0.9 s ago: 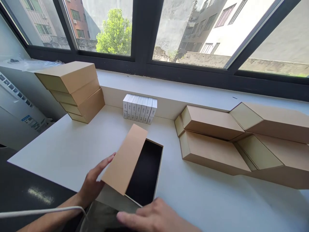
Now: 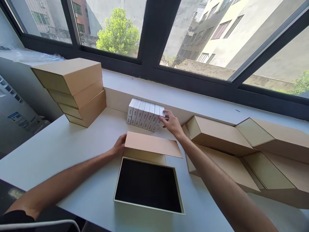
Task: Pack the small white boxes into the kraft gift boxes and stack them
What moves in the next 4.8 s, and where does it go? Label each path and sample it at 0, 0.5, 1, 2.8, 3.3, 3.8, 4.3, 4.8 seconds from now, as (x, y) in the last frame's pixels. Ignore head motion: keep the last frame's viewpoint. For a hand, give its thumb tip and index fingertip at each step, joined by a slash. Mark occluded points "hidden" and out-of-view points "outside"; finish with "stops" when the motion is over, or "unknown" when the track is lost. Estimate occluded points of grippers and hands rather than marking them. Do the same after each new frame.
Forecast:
small white box: (162, 114) (161, 114) (167, 117) (161, 194) (161, 194) hidden hidden hidden
small white box: (156, 128) (156, 128) (156, 128) (156, 126) (187, 127) (157, 195) outside outside
right hand: (159, 117)/(162, 112) (159, 115)/(163, 108) (167, 118)/(169, 114) (154, 122)/(155, 121) (190, 129)/(190, 123) (162, 184)/(154, 181) (153, 184)/(150, 179) (155, 114)/(158, 108)

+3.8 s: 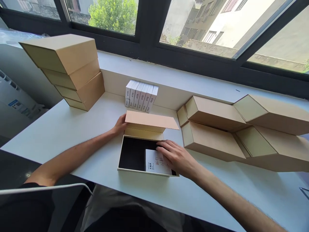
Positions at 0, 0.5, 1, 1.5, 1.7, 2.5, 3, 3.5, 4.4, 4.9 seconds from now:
kraft gift box: (147, 148) (149, 151) (151, 150) (150, 149) (149, 151) (162, 156) (164, 161) (163, 164) (164, 181) (166, 185)
small white box: (157, 162) (187, 186) stops
small white box: (154, 93) (154, 93) (158, 97) (166, 104) (148, 139) (144, 161) (145, 167) (145, 171) (144, 198) (146, 192)
left hand: (132, 121)/(133, 117) (134, 121)/(135, 118) (136, 122)/(136, 118) (135, 121)/(135, 116) (134, 120)/(134, 116) (143, 130)/(142, 125) (146, 137)/(142, 131) (141, 142)/(138, 140) (145, 136)/(143, 133) (147, 142)/(144, 142)
right hand: (162, 154)/(155, 153) (154, 152)/(151, 149) (156, 95)/(159, 89) (174, 98)/(169, 95) (147, 132)/(142, 139) (137, 163)/(145, 151) (142, 175)/(146, 157) (142, 184)/(144, 164) (146, 215)/(132, 196) (166, 104)/(166, 103)

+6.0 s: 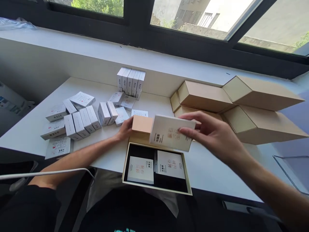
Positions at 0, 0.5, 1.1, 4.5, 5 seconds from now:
kraft gift box: (155, 161) (158, 159) (157, 159) (66, 77) (66, 77)
small white box: (172, 133) (144, 171) (139, 172) hidden hidden
left hand: (139, 126)/(140, 122) (137, 125)/(138, 121) (136, 125)/(138, 121) (53, 91)/(51, 85) (69, 145)/(59, 129)
right hand: (182, 129)/(178, 120) (133, 166)/(127, 162) (166, 154)/(158, 149) (166, 140)/(162, 137) (140, 109)/(140, 109)

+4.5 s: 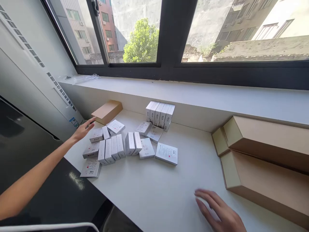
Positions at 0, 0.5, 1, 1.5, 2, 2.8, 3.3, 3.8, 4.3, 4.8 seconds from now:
row of small white boxes: (119, 146) (119, 146) (116, 144) (114, 142) (119, 143) (137, 156) (190, 130) stops
small white box: (167, 153) (163, 146) (152, 145) (162, 132) stops
small white box: (146, 148) (146, 148) (146, 148) (140, 148) (136, 140) (157, 158) (215, 141) hidden hidden hidden
small white box: (90, 169) (90, 169) (90, 169) (90, 169) (90, 169) (90, 169) (90, 169) (90, 169) (87, 162) (86, 139)
left hand: (95, 122)/(95, 117) (93, 170)/(91, 153) (105, 160)/(106, 146) (104, 154)/(106, 143) (102, 154)/(108, 146) (112, 158)/(125, 156) (160, 150)/(179, 144) (77, 148)/(65, 133) (88, 170)/(86, 157) (89, 142)/(86, 131)
right hand: (199, 204)/(193, 195) (162, 147)/(164, 146) (148, 139)/(150, 139) (138, 156)/(132, 139) (135, 150)/(129, 131) (154, 165)/(157, 162) (221, 173)/(243, 166) (147, 163)/(149, 148) (109, 134)/(110, 127) (99, 140)/(103, 135)

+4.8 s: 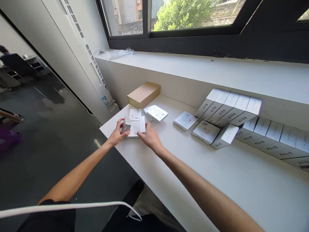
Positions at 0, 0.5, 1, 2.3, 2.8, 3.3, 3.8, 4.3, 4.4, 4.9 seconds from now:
small white box: (225, 137) (225, 137) (225, 137) (225, 137) (213, 134) (213, 160) (253, 181) (238, 175) (238, 173) (225, 161)
small white box: (125, 126) (156, 150) (181, 166) (267, 122) stops
small white box: (134, 131) (172, 158) (202, 175) (288, 128) stops
small white box: (142, 124) (201, 148) (215, 174) (308, 129) stops
small white box: (135, 115) (135, 115) (135, 115) (135, 115) (141, 116) (150, 138) (133, 141) (133, 146) (133, 146) (142, 148)
small white box: (156, 113) (156, 113) (156, 113) (156, 113) (156, 113) (163, 146) (145, 150) (150, 154) (149, 152) (160, 156)
small white box: hidden hidden hidden hidden hidden (171, 131) (171, 153) (171, 153) (171, 153) (173, 150)
small white box: (185, 121) (185, 121) (185, 121) (185, 121) (185, 121) (187, 137) (195, 157) (195, 157) (195, 155) (185, 154)
small white box: (206, 132) (206, 132) (206, 132) (206, 132) (203, 132) (202, 146) (211, 171) (215, 171) (216, 169) (202, 154)
left hand: (130, 131)/(125, 118) (162, 169)/(154, 138) (201, 203)/(184, 150) (172, 145)/(164, 119) (155, 125)/(152, 109) (156, 155)/(166, 143) (128, 151)/(131, 131) (125, 154)/(137, 144) (126, 154)/(137, 144) (136, 159)/(146, 147)
right hand: (140, 131)/(143, 126) (201, 159)/(205, 141) (218, 181)/(219, 166) (284, 209)/(270, 195) (204, 143)/(207, 135) (216, 173)/(210, 162) (249, 194)/(251, 175) (234, 184)/(232, 166) (240, 182)/(239, 164) (227, 172)/(224, 154)

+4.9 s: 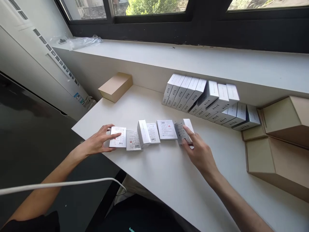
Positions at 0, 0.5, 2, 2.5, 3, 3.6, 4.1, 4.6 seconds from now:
small white box: (184, 131) (151, 132) (159, 116) (150, 127) (139, 123) hidden hidden hidden
small white box: (118, 137) (129, 136) (116, 133) (115, 133) (115, 128) (112, 120) (113, 121) (140, 149)
small white box: (133, 140) (133, 139) (133, 139) (133, 139) (133, 139) (131, 134) (144, 121) (172, 156)
left hand: (113, 147)/(121, 135) (133, 147)/(136, 119) (119, 144)/(125, 129) (121, 143)/(126, 124) (121, 140)/(122, 114) (119, 129)/(121, 112) (123, 132)/(125, 114) (145, 160)/(156, 141)
right hand: (184, 140)/(182, 126) (151, 142)/(152, 122) (159, 133)/(157, 116) (150, 137)/(144, 117) (137, 131)/(131, 111) (133, 142)/(133, 119) (145, 131)/(138, 113) (160, 168)/(162, 140)

